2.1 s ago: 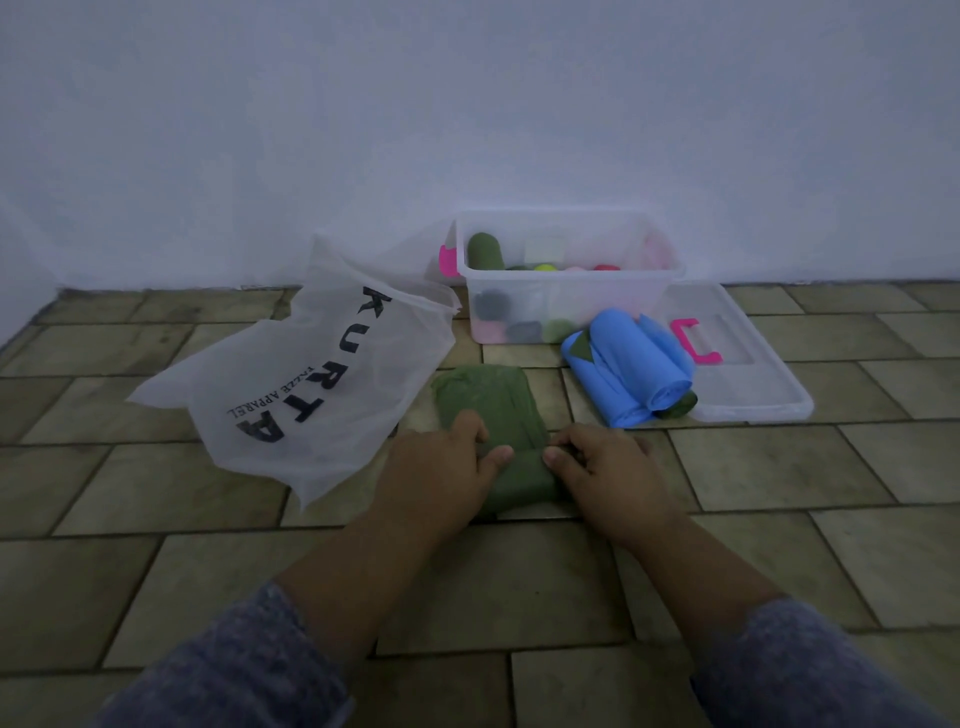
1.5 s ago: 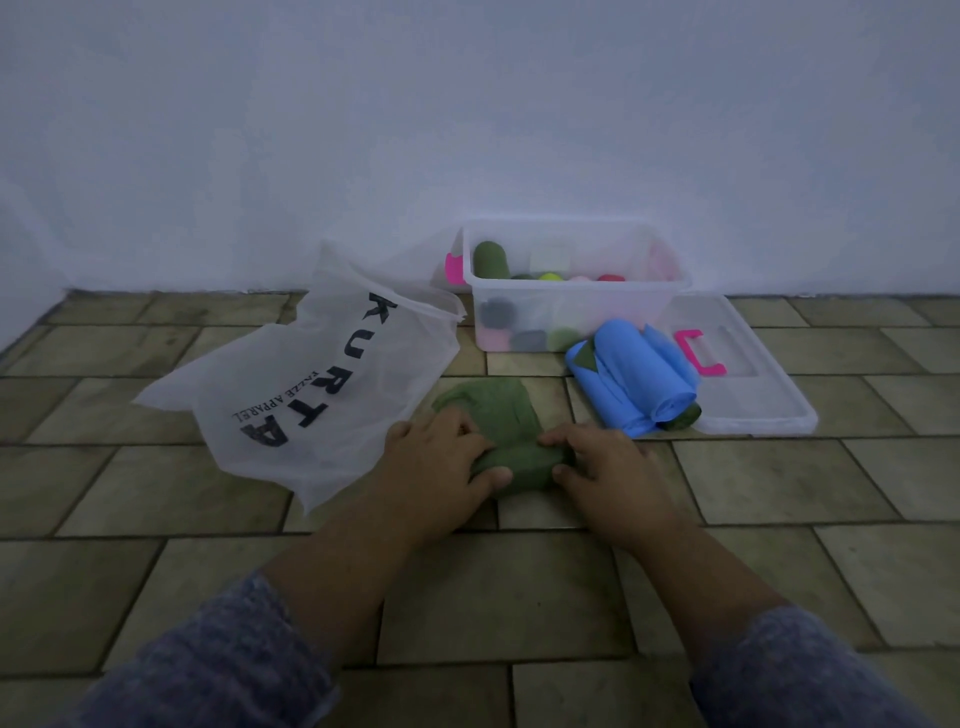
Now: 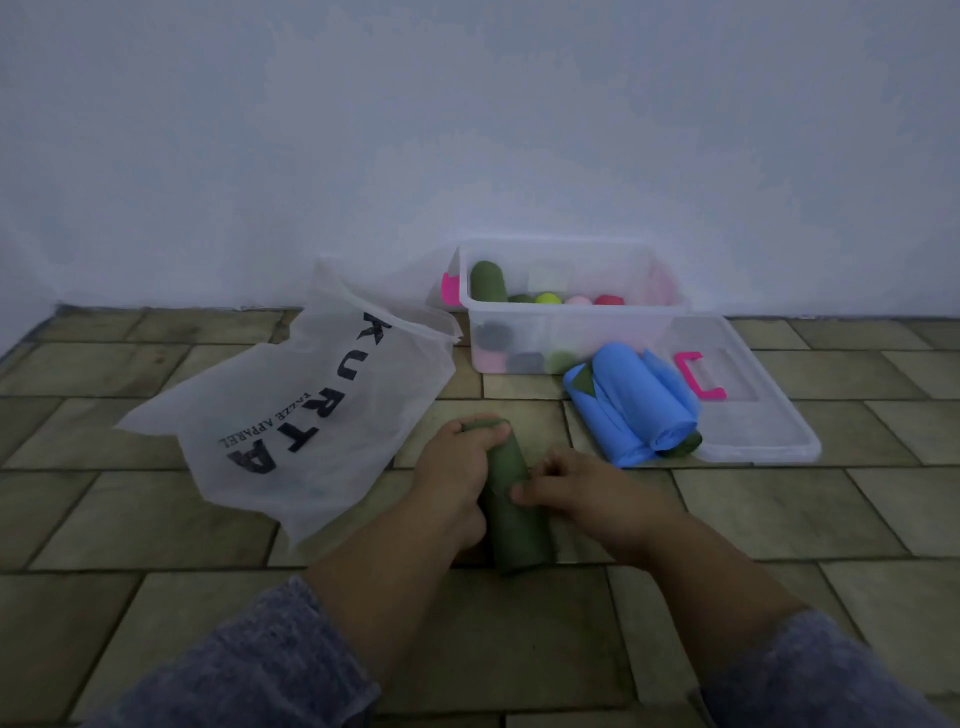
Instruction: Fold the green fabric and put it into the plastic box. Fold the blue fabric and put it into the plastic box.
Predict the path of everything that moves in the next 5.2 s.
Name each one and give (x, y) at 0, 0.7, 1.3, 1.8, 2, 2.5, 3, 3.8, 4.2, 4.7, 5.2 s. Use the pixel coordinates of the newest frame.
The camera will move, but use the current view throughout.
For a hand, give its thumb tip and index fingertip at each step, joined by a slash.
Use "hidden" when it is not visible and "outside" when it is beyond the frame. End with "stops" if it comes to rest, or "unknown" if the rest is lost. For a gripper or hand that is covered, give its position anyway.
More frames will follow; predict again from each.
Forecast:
green fabric: (514, 498) (549, 270) (513, 285) stops
blue fabric: (646, 395) (646, 395) (637, 391) (629, 389) (615, 380) (486, 462) (533, 488) (491, 434) (510, 449) (492, 436) (490, 451)
left hand: (513, 429)/(504, 422) (509, 290)/(454, 262) (510, 289)/(453, 260) (505, 509)/(484, 433) (506, 516)/(484, 435) (438, 414)/(436, 391) (503, 512)/(526, 459) (494, 417)/(468, 417) (435, 323)/(480, 357) (517, 441)/(521, 428) (521, 395)/(520, 430)
right hand: (505, 496)/(527, 489) (549, 265)/(553, 271) (523, 298)/(536, 287) (632, 385)/(643, 360) (623, 398)/(647, 364) (515, 502)/(502, 453) (555, 462)/(563, 431) (486, 470)/(495, 440) (465, 538)/(478, 452) (519, 474)/(509, 379) (504, 511)/(487, 449)

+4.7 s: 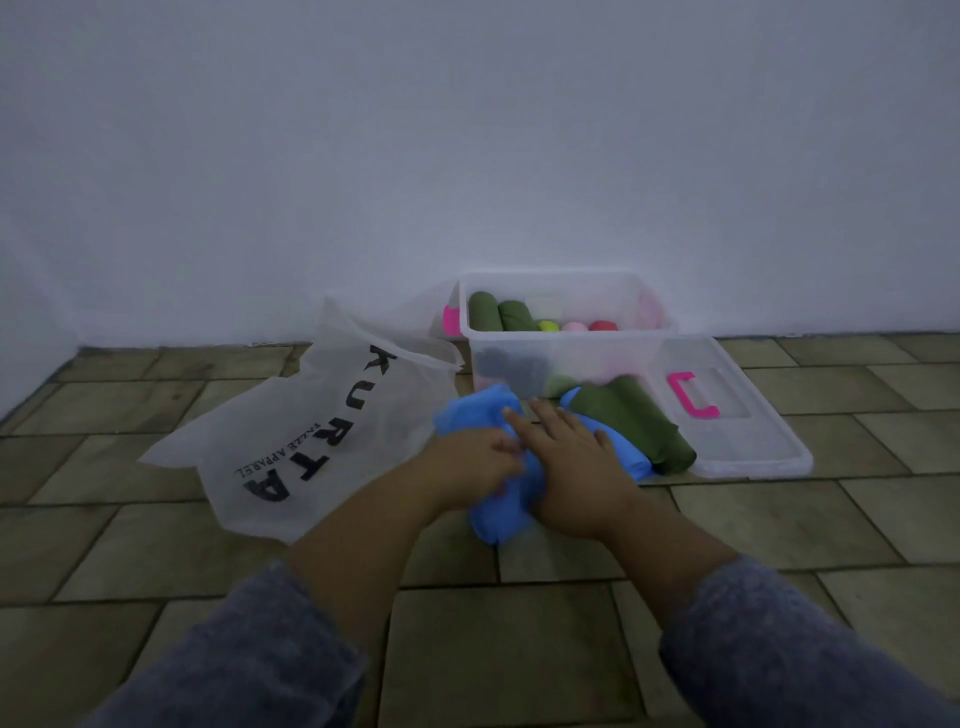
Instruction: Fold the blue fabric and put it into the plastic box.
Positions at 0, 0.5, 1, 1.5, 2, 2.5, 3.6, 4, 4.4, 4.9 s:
blue fabric: (495, 458) (493, 473) (500, 489) (513, 474) (514, 482) (514, 481) (516, 484) (529, 483) (596, 286) (545, 318)
left hand: (518, 462)/(522, 450) (521, 418)/(522, 452) (534, 427)/(517, 457) (519, 466)/(519, 445) (490, 501)/(486, 479) (496, 495)/(495, 464) (509, 456)/(464, 432) (516, 421)/(513, 421) (525, 318)/(468, 283) (522, 323)/(467, 290)
right hand: (522, 495)/(509, 403) (509, 531)/(491, 472) (498, 553)/(495, 500) (494, 531)/(508, 492) (544, 503)/(535, 489) (540, 478)/(548, 483) (520, 484)/(531, 483) (530, 496)/(523, 485) (602, 288)/(603, 289) (554, 330)/(567, 333)

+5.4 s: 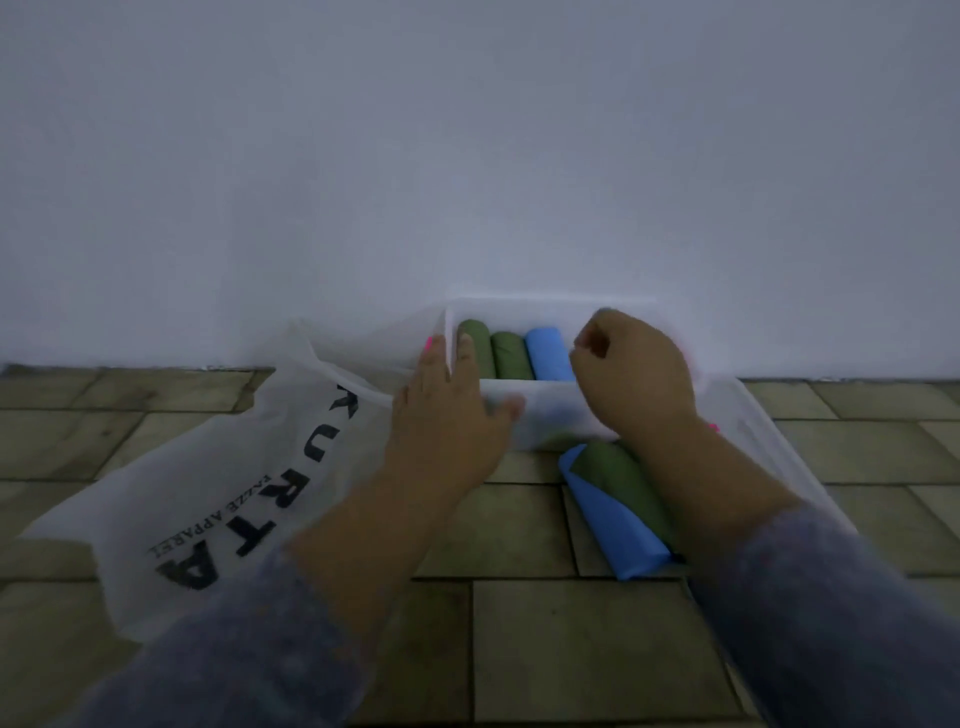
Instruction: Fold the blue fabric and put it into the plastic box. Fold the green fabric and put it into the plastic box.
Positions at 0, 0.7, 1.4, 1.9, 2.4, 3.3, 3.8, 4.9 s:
blue fabric: (614, 525) (604, 492) (495, 604) (503, 599) (633, 332) (587, 360) stops
green fabric: (627, 485) (627, 485) (627, 485) (627, 485) (627, 485) (627, 485) (586, 555) (536, 628)
left hand: (519, 391)/(464, 328) (473, 632)/(462, 532) (487, 566)/(475, 567) (493, 524)/(483, 520) (513, 360)/(441, 311) (515, 407)/(455, 340) (489, 629)/(464, 523) (504, 641)/(520, 595)
right hand: (590, 349)/(582, 353) (626, 536)/(631, 487) (510, 630)/(522, 592) (503, 606)/(505, 586) (636, 336)/(637, 333) (675, 315)/(667, 320) (602, 509)/(616, 498) (560, 543)/(566, 504)

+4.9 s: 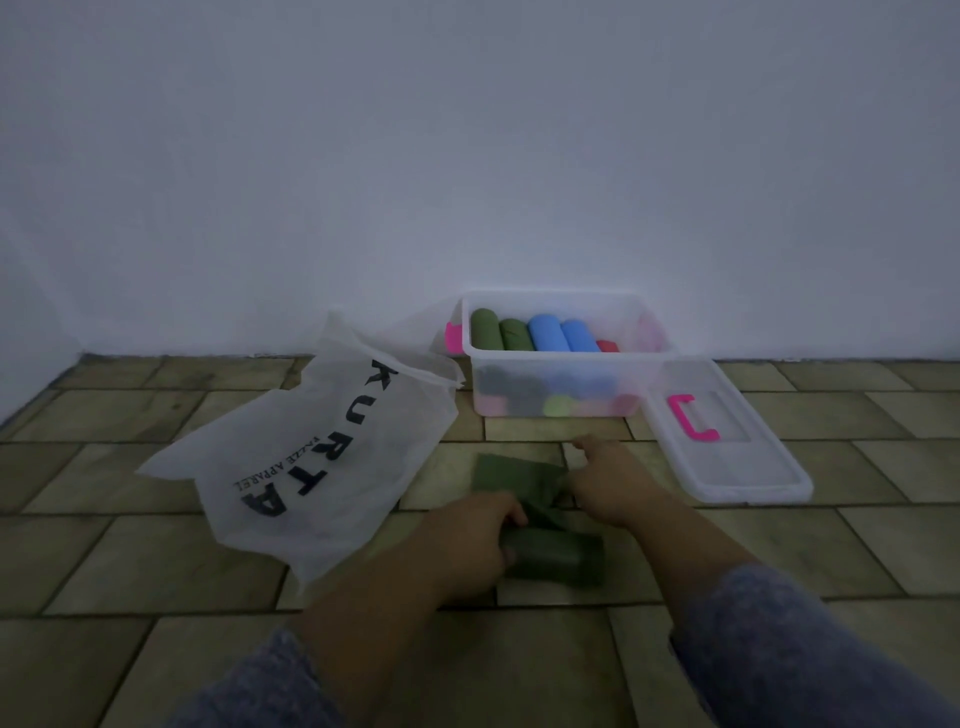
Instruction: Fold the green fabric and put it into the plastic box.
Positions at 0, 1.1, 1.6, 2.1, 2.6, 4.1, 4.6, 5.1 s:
green fabric: (543, 521) (542, 527) (533, 523) (536, 522) (530, 508) (509, 502) (522, 523) (585, 417)
left hand: (518, 541)/(530, 511) (531, 552)/(529, 518) (512, 548)/(516, 516) (528, 560)/(525, 511) (515, 540)/(514, 511) (496, 497)/(490, 476) (507, 468)/(477, 449) (541, 358)/(503, 324)
right hand: (560, 478)/(565, 451) (552, 508)/(558, 503) (601, 453)/(599, 434) (586, 499)/(586, 511) (571, 505)/(563, 494) (511, 527)/(509, 481) (525, 527)/(528, 508) (592, 417)/(585, 406)

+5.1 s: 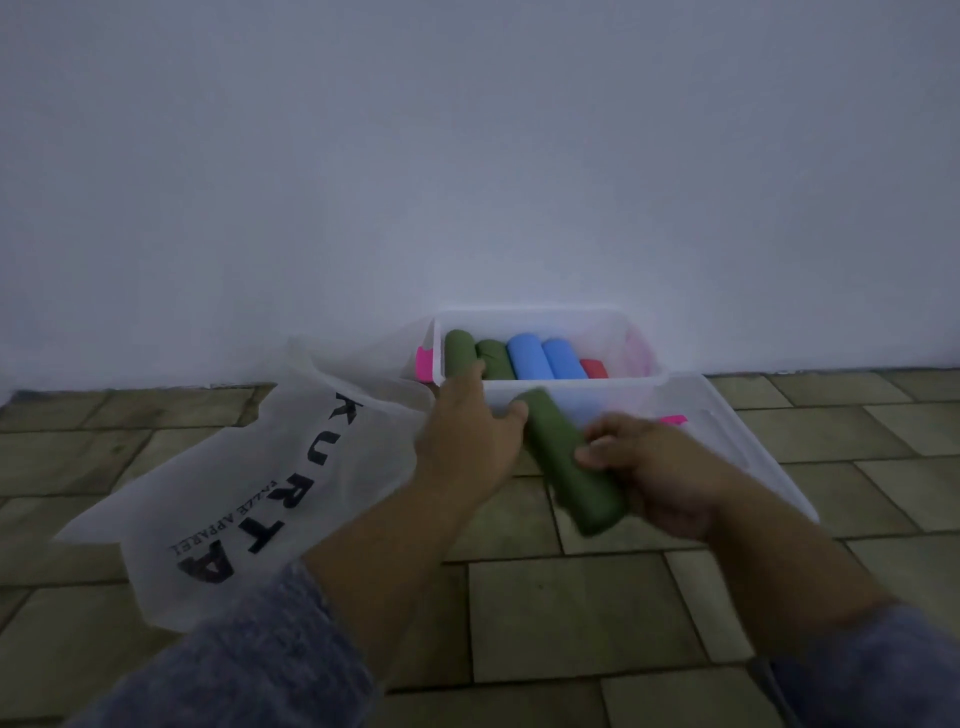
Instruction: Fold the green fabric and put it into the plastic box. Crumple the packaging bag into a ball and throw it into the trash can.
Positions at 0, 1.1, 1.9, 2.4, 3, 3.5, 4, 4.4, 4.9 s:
green fabric: (569, 459) (596, 356) stops
white KURTA packaging bag: (262, 498) (262, 498) (284, 508) (467, 618) (537, 585) (447, 631) (601, 606) outside outside
left hand: (517, 392)/(476, 353) (518, 373)/(472, 335) (354, 554)/(341, 506) (332, 583)/(216, 514) (483, 613)/(487, 574) (440, 673)/(416, 589) (536, 654)/(490, 554) outside/(644, 701) outside
right hand: (576, 461)/(569, 447) (530, 371)/(526, 368) (418, 490)/(443, 460) (605, 547)/(592, 531) outside/(429, 668) outside/(424, 589) (566, 646)/(570, 573) (715, 723)/(765, 692) outside

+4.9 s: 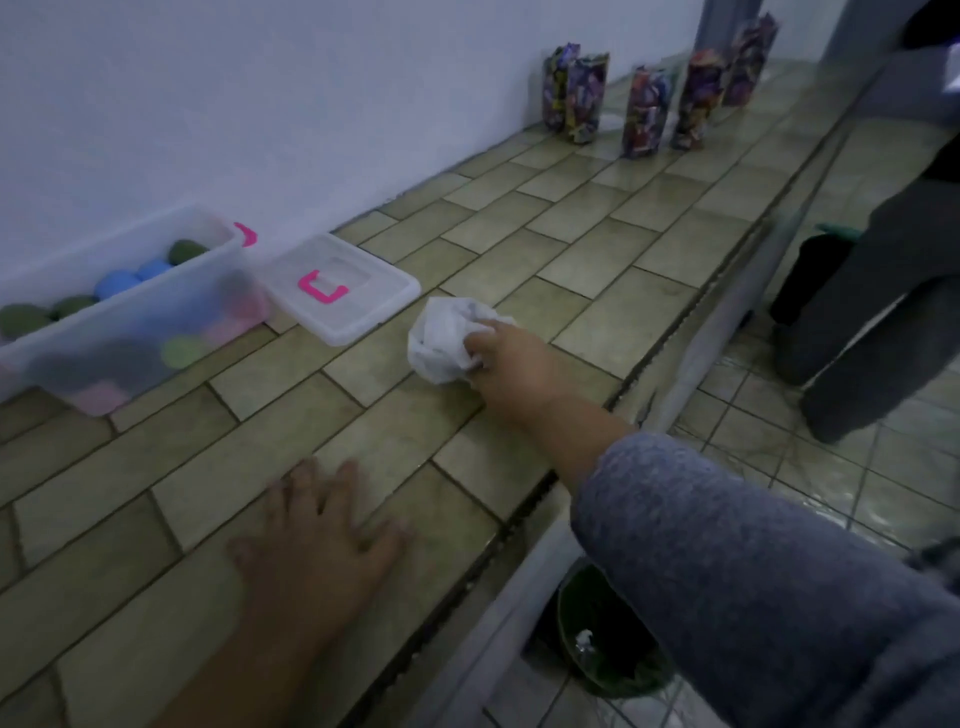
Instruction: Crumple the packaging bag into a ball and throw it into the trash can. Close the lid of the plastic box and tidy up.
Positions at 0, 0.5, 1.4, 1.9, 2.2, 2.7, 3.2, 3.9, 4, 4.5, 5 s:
white KURTA packaging bag: (450, 338) (718, 473) (613, 603) (669, 559) hidden hidden hidden hidden hidden hidden hidden
clear box lid with pink handle: (339, 284) (339, 284) (339, 284) (339, 284) (339, 284) (339, 284) (343, 273) (240, 135) (192, 138) (187, 252) (132, 279)
left hand: (412, 513)/(361, 453) (618, 524)/(628, 480) (592, 546)/(608, 502) (634, 360)/(629, 324) (367, 416)/(327, 389) (306, 417)/(264, 391) (251, 418)/(198, 402) outside outside (36, 294)/outside outside
right hand: (474, 361)/(467, 352) (699, 485)/(704, 488) (621, 591)/(633, 585) (709, 327)/(716, 317) (423, 384)/(436, 338) (401, 357)/(429, 327) (326, 325)/(333, 314) (223, 120)/(213, 119) (184, 111)/(164, 111) (274, 227)/(251, 182) (175, 212)/(170, 183)

